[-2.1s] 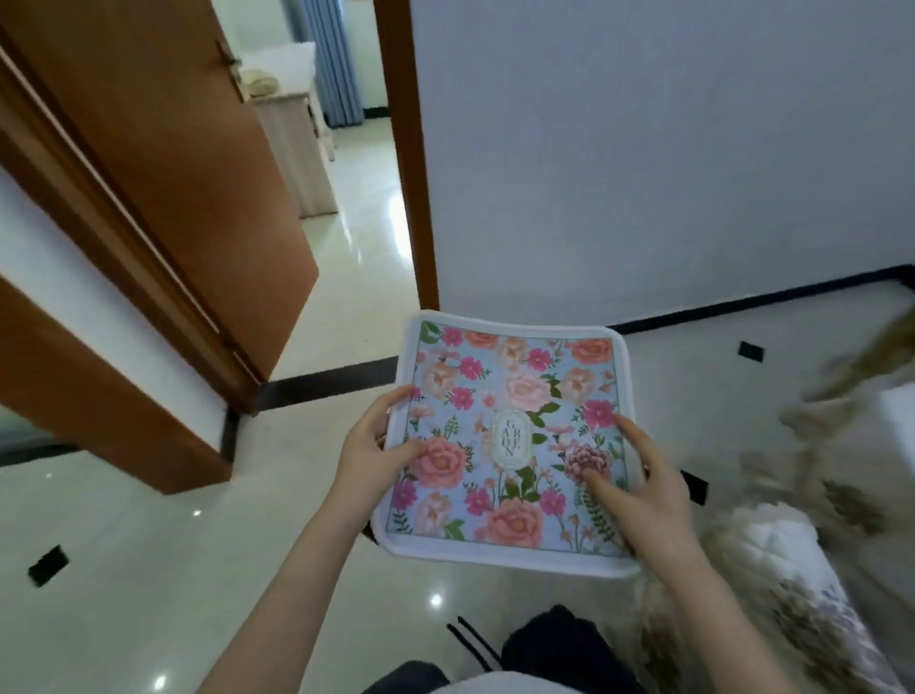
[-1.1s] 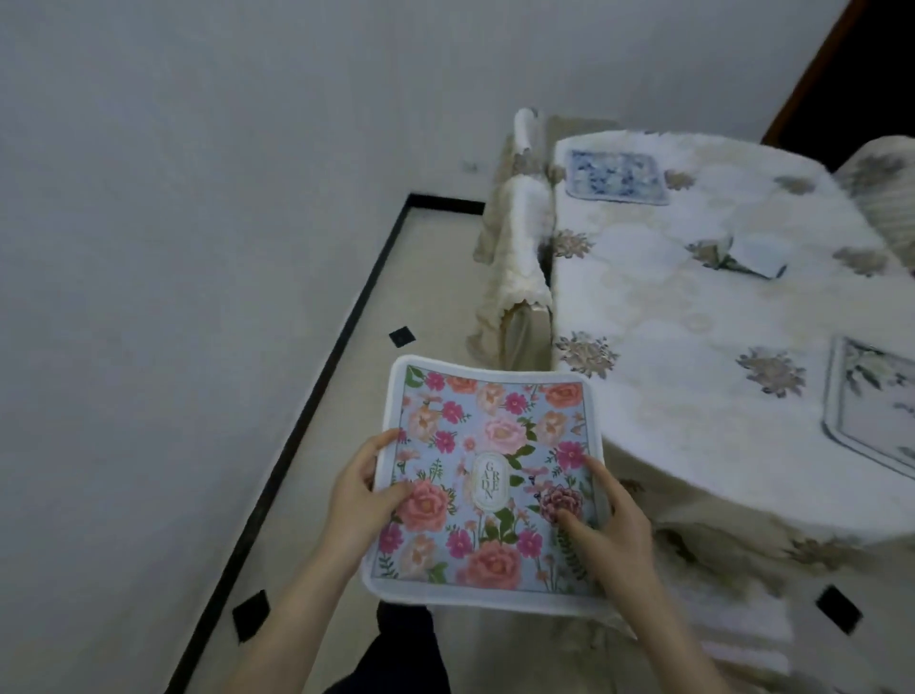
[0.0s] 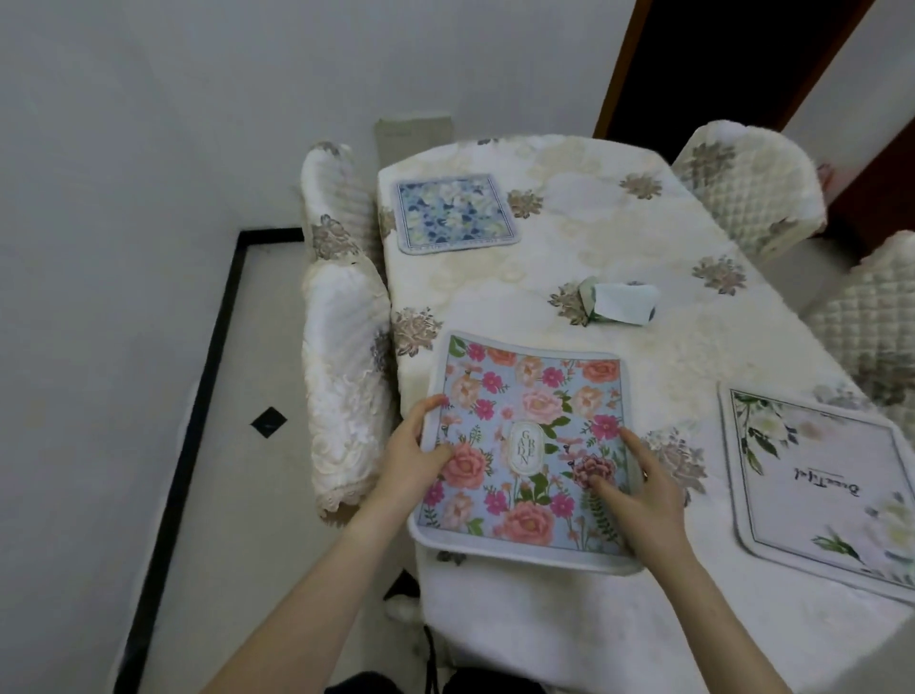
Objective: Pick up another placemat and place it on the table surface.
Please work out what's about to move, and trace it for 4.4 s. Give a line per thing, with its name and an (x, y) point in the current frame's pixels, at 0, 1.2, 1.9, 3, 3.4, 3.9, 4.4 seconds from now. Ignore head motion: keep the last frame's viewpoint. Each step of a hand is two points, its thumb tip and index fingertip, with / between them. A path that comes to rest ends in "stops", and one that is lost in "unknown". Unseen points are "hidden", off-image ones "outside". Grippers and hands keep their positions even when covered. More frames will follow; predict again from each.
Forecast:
pink rose-patterned placemat: (526, 446) (499, 393) stops
left hand: (454, 444)/(450, 398) (480, 401)/(473, 376) (463, 347)/(454, 325) (441, 349)/(420, 328) (466, 384)/(456, 354) (480, 413)/(469, 383) (458, 419)/(443, 390)
right hand: (591, 476)/(621, 428) (528, 391)/(529, 367) (471, 344)/(471, 323) (527, 346)/(538, 321) (506, 379)/(506, 355) (497, 403)/(498, 378) (545, 405)/(542, 378)

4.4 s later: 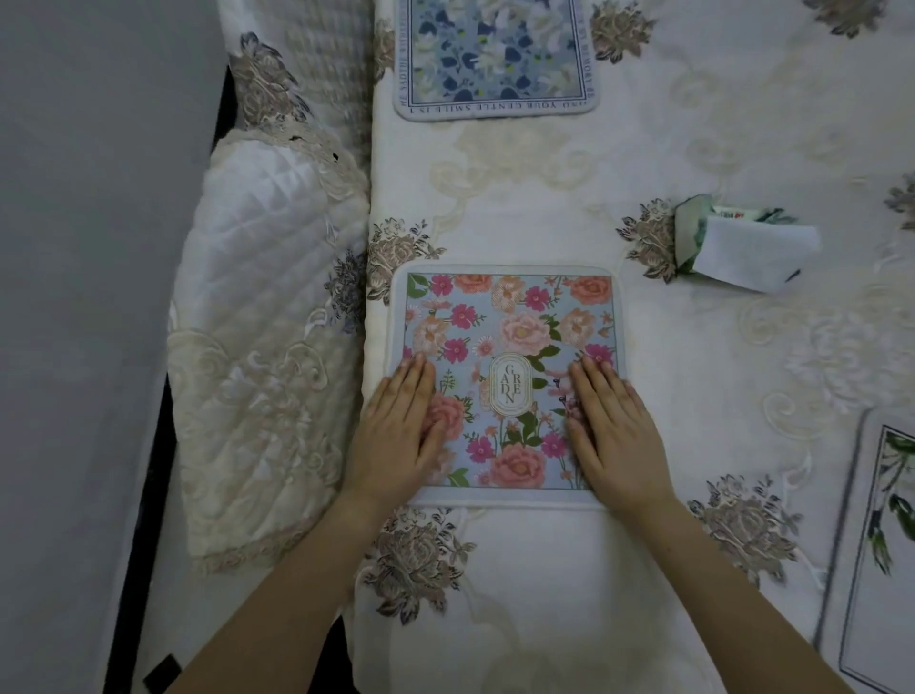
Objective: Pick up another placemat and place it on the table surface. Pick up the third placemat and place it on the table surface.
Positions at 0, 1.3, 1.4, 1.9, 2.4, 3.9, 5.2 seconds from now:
left hand: (439, 415)/(425, 365) (461, 458)/(450, 401) (453, 459)/(437, 399) (457, 461)/(430, 403) (451, 452)/(446, 409) outside unknown
right hand: (573, 414)/(579, 367) (541, 450)/(538, 401) (562, 452)/(557, 402) (575, 449)/(576, 398) (578, 439)/(582, 395) outside unknown

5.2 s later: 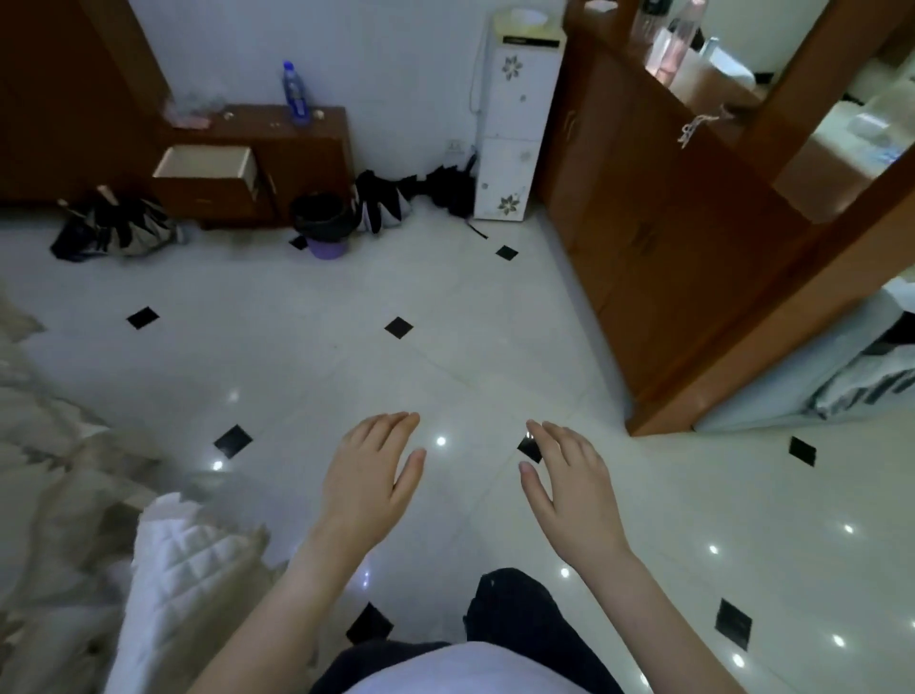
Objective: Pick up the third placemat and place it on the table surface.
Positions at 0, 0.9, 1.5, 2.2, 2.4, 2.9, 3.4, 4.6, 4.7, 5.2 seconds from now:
left hand: (415, 447)/(412, 424) (194, 311)/(177, 318) outside outside outside outside outside outside outside outside
right hand: (527, 462)/(531, 428) (251, 250)/(239, 249) outside outside outside outside outside outside outside outside

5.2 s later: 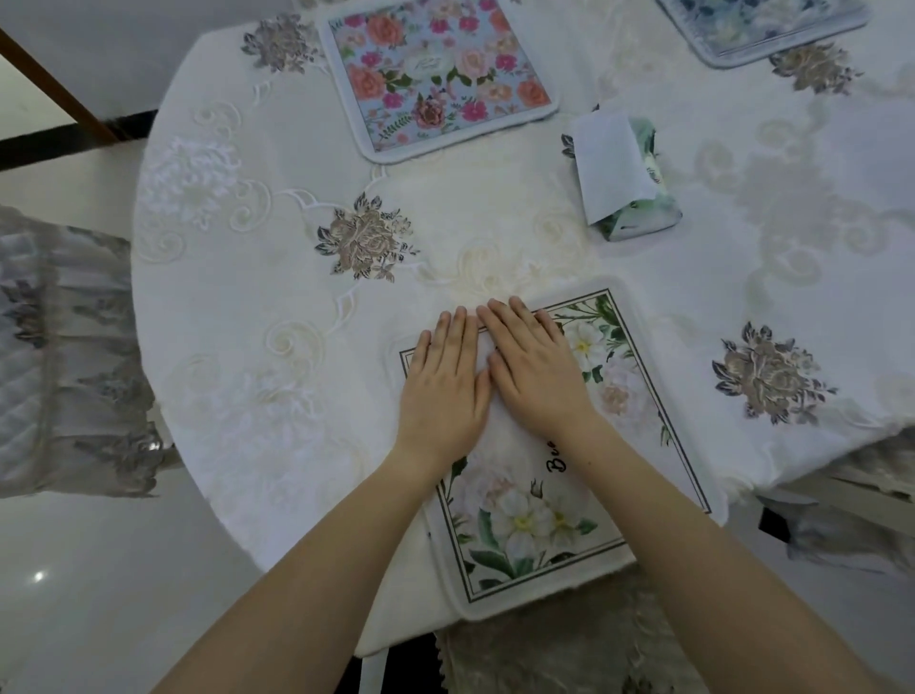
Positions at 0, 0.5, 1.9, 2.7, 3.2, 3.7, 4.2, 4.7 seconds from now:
left hand: (483, 366)/(465, 321) (478, 374)/(457, 322) (506, 469)/(487, 409) (486, 479)/(455, 415) (555, 530)/(528, 462) (530, 532)/(511, 464) (503, 534)/(488, 466) (507, 503)/(504, 448)
right hand: (495, 352)/(489, 312) (539, 341)/(537, 294) (537, 436)/(535, 383) (612, 427)/(610, 375) (563, 497)/(562, 439) (588, 493)/(583, 433) (632, 474)/(630, 417) (650, 473)/(658, 417)

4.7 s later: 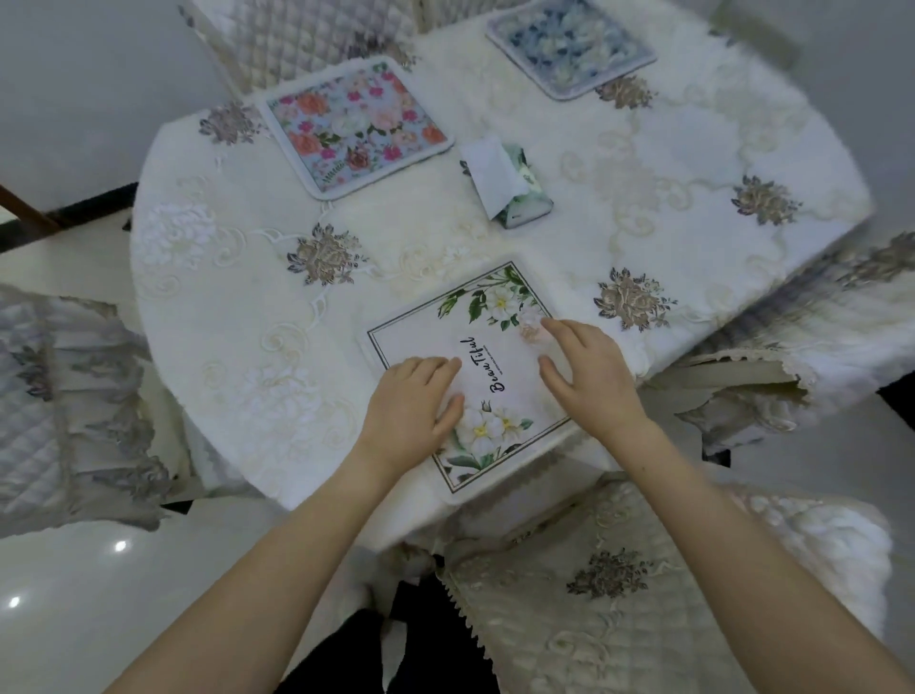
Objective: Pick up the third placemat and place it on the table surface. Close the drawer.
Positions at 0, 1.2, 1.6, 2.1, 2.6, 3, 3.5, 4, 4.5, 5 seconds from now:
left hand: (457, 393)/(452, 367) outside/(148, 666) outside outside unknown
right hand: (544, 355)/(545, 324) outside outside outside unknown

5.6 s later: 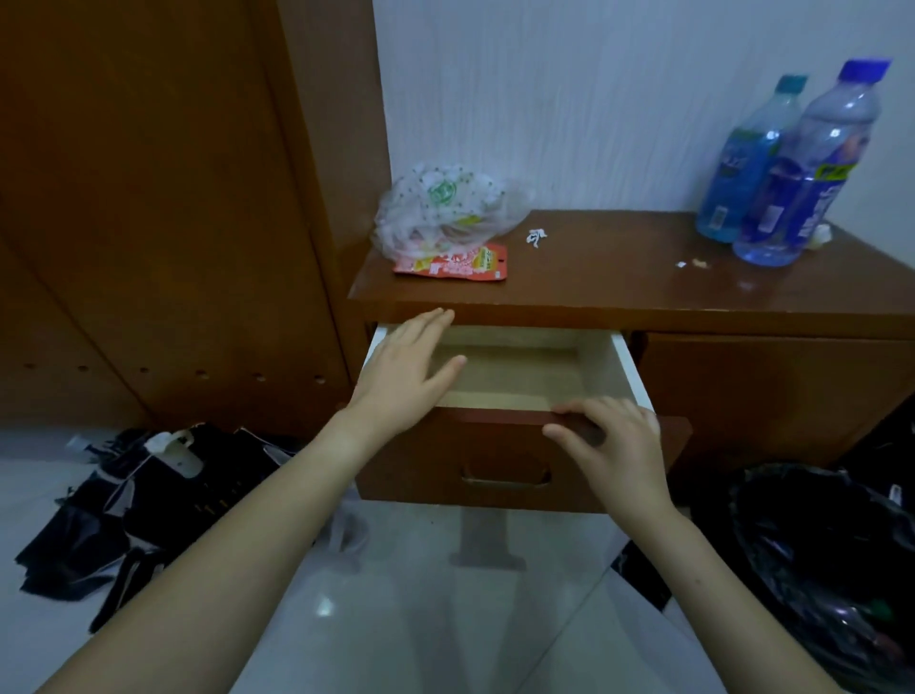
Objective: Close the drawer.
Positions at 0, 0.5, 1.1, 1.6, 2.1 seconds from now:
brown wooden drawer with metal handle: (508, 412) (505, 400) (499, 384) (497, 369) (495, 364)
left hand: (462, 352)/(450, 307) (461, 331)/(446, 284) (470, 353)/(445, 286) (454, 340)/(443, 293) (454, 341)/(445, 291)
right hand: (546, 425)/(554, 411) (540, 390)/(572, 342) (532, 348)/(581, 288) (532, 329)/(571, 297) (540, 343)/(570, 295)

